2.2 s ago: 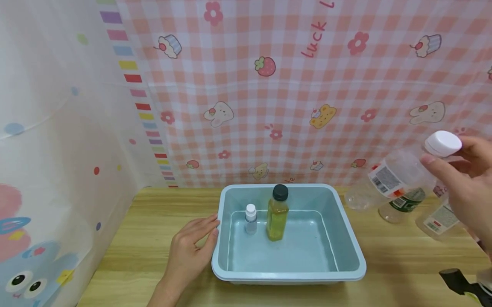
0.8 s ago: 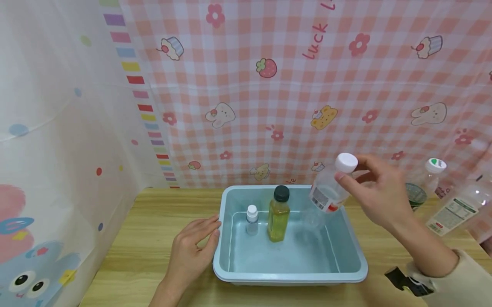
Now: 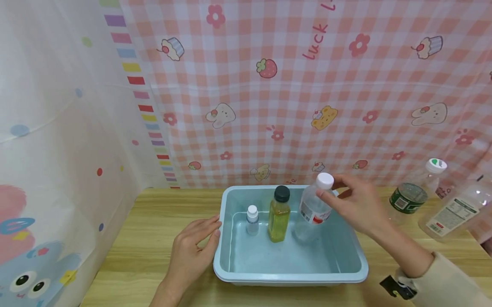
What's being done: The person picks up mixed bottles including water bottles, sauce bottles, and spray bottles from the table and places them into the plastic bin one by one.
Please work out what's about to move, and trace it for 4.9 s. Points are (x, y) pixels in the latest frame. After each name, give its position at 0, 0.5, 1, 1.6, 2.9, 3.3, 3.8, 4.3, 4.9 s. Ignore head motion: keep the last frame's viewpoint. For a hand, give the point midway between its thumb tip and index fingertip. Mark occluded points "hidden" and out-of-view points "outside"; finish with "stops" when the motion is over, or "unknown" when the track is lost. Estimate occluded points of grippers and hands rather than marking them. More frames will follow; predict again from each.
right hand: (316, 184) (313, 188) (311, 188) (314, 187) (363, 178) (380, 168) (399, 161) (411, 155) (421, 162)

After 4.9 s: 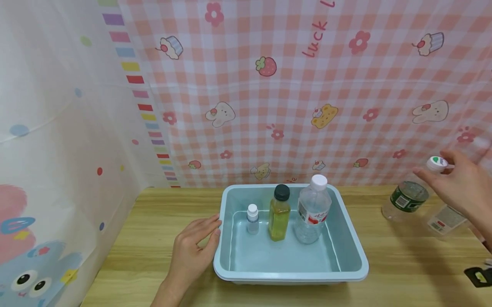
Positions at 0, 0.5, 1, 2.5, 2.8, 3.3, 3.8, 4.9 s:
clear water bottle with green label: (413, 191) (413, 191) (414, 191) (417, 188) (419, 187) (419, 188) (417, 187) (397, 188)
right hand: (422, 160) (420, 167) (420, 167) (432, 155) (438, 149) (440, 150) (438, 145) (410, 147)

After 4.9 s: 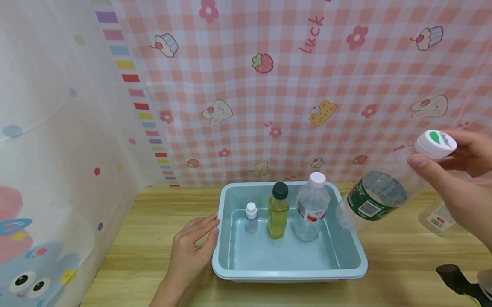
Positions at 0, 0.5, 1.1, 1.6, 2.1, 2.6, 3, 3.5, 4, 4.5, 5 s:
clear water bottle with green label: (387, 187) (360, 197) (334, 206) (314, 209) (291, 217) (268, 228) (260, 235) (258, 238) stops
right hand: (409, 144) (377, 158) (343, 171) (322, 176) (296, 186) (269, 201) (256, 210) (251, 214) (252, 215) (255, 217) (269, 211)

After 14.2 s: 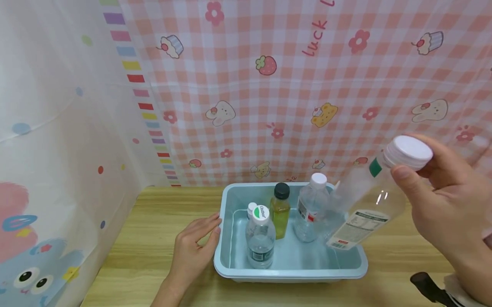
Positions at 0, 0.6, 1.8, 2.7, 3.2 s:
large clear bottle with white label and wide cap: (365, 201) (338, 220) (312, 237) stops
right hand: (389, 151) (351, 178) (310, 208) (312, 208) (319, 208)

